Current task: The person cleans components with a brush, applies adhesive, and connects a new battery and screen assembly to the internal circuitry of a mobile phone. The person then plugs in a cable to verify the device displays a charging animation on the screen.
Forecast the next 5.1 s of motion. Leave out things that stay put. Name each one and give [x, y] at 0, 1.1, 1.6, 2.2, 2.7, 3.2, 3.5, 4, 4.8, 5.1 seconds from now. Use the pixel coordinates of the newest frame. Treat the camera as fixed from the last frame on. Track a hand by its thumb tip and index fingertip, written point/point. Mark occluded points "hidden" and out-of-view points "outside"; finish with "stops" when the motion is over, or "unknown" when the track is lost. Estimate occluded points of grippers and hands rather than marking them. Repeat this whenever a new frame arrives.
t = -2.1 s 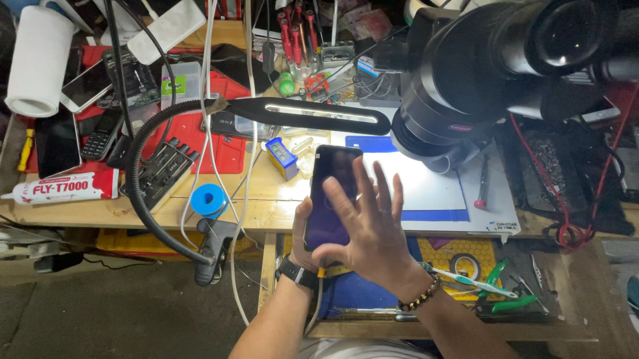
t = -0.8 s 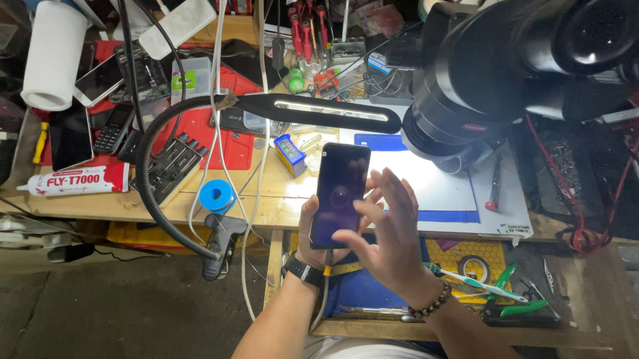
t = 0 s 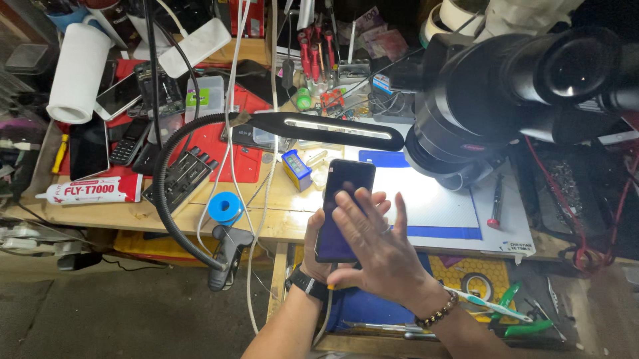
right hand: [329, 277]/[344, 206] [333, 267]/[353, 193] [347, 291]/[361, 232] [391, 255]/[401, 251] stops

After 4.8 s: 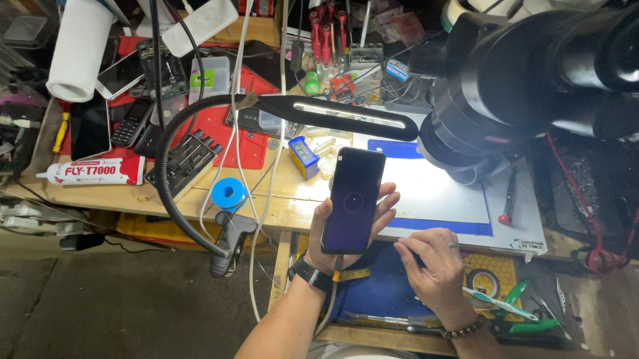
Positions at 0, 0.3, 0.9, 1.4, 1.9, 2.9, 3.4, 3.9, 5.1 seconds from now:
charging cable with yellow-taped plug: [336, 278] [337, 277] [337, 277] [335, 277] [336, 277] [341, 274] [344, 273] stops
right hand: [398, 244]/[403, 241] [398, 244]/[404, 241] [398, 244]/[404, 241] [398, 244]/[404, 241] [396, 244]/[403, 242] [400, 242]/[408, 240] [405, 241]/[413, 240] [405, 243]/[415, 241] outside

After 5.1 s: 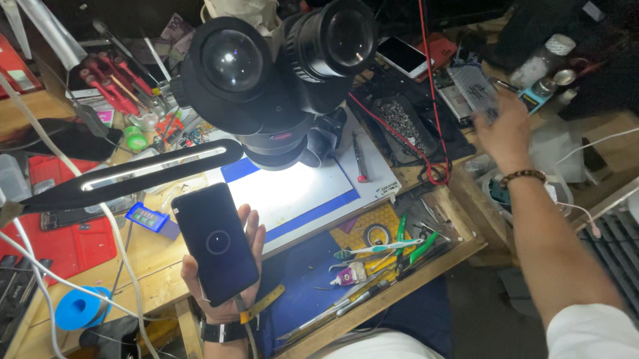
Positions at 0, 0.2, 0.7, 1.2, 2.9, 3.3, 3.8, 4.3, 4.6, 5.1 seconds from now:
flat gray plastic-wrapped phone part: [475, 92] [479, 88] [495, 68] [481, 79] [471, 76] [480, 58] [490, 52] [480, 58] [488, 61] [509, 36]
right hand: [481, 115]/[493, 100] [490, 119]/[494, 107] [512, 87]/[516, 82] [470, 108]/[500, 97] [484, 91]/[505, 73] [491, 79]/[506, 71] [497, 72]/[508, 69] [484, 76]/[492, 72] [488, 77]/[496, 76] [510, 61]/[516, 57]

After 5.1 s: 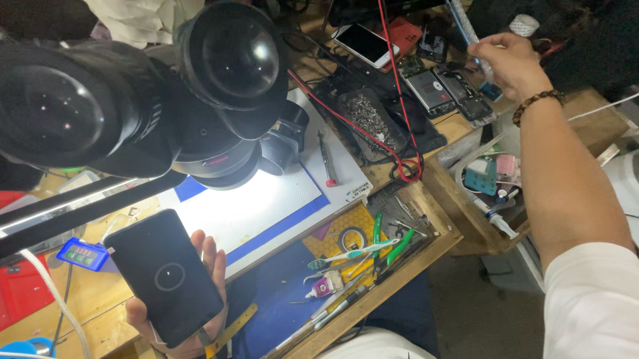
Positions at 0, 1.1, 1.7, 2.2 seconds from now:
charging cable with yellow-taped plug: [210, 350] [211, 351] [209, 344] outside
flat gray plastic-wrapped phone part: [468, 32] [445, 65] [439, 76] [402, 104]
left hand: [129, 302]/[169, 236] [131, 300]/[173, 238] [131, 296]/[178, 229] [119, 311]/[171, 237]
right hand: [473, 50]/[479, 47] [443, 88]/[469, 80] [450, 88]/[480, 82] unknown

